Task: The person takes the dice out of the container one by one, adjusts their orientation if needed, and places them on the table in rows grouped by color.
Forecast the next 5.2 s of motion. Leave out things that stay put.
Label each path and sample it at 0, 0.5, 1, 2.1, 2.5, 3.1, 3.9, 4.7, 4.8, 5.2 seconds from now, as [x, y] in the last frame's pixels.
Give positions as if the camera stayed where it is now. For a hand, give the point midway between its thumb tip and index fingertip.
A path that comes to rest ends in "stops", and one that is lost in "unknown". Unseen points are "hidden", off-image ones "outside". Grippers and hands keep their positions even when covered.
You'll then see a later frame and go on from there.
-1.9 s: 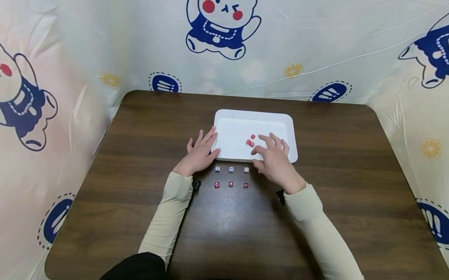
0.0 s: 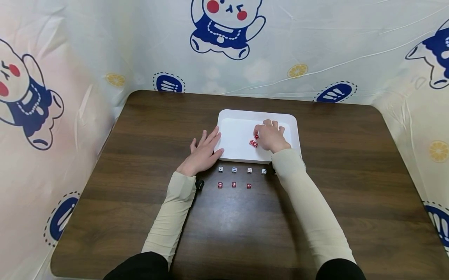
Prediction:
red die: [257, 137] [257, 137] [257, 136] [262, 134] [263, 137] [266, 142] [268, 151] [267, 165] [267, 166] [266, 175]
right hand: [250, 138] [250, 138] [251, 137] [254, 136] [257, 139] [260, 144] [261, 153] [261, 168] [260, 170] [259, 177]

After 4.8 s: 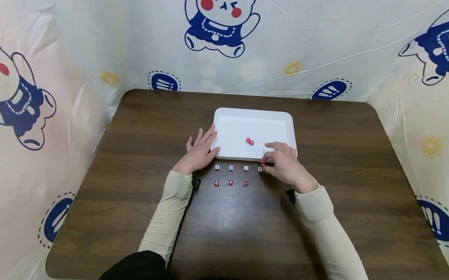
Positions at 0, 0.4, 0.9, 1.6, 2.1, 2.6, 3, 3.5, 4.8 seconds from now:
red die: [263, 164] [261, 173] [262, 177] [261, 182] stops
right hand: [256, 168] [255, 175] [256, 179] [255, 184] stops

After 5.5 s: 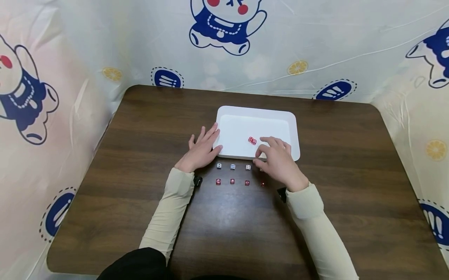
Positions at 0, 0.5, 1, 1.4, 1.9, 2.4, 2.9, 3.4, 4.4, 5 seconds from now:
right hand: [250, 161] [249, 145] [247, 141] [247, 140] [246, 141] [246, 140] [246, 141] [247, 140] [246, 139] [250, 140]

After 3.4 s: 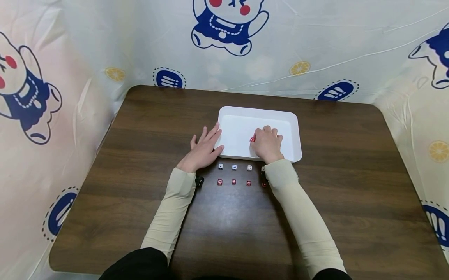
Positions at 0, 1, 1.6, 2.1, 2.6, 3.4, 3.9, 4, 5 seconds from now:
red die: hidden hidden hidden [261, 141] [267, 144] [276, 153] [281, 159] [281, 161] [282, 175]
right hand: [248, 141] [248, 139] [252, 140] [257, 143] [262, 147] [270, 156] [275, 163] [275, 165] [278, 179]

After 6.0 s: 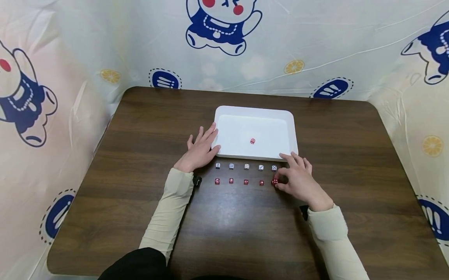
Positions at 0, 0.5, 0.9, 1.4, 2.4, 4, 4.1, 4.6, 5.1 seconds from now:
right hand: [271, 184] [271, 185] [271, 186] [270, 186] [263, 160] [247, 140] stops

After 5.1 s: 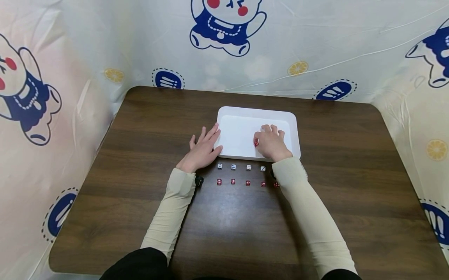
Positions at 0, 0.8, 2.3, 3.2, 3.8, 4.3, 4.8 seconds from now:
red die: [256, 143] [257, 143] [267, 144] [278, 150] [285, 159] [292, 166] [291, 177]
right hand: [250, 145] [251, 146] [262, 148] [272, 155] [279, 163] [286, 170] [287, 180]

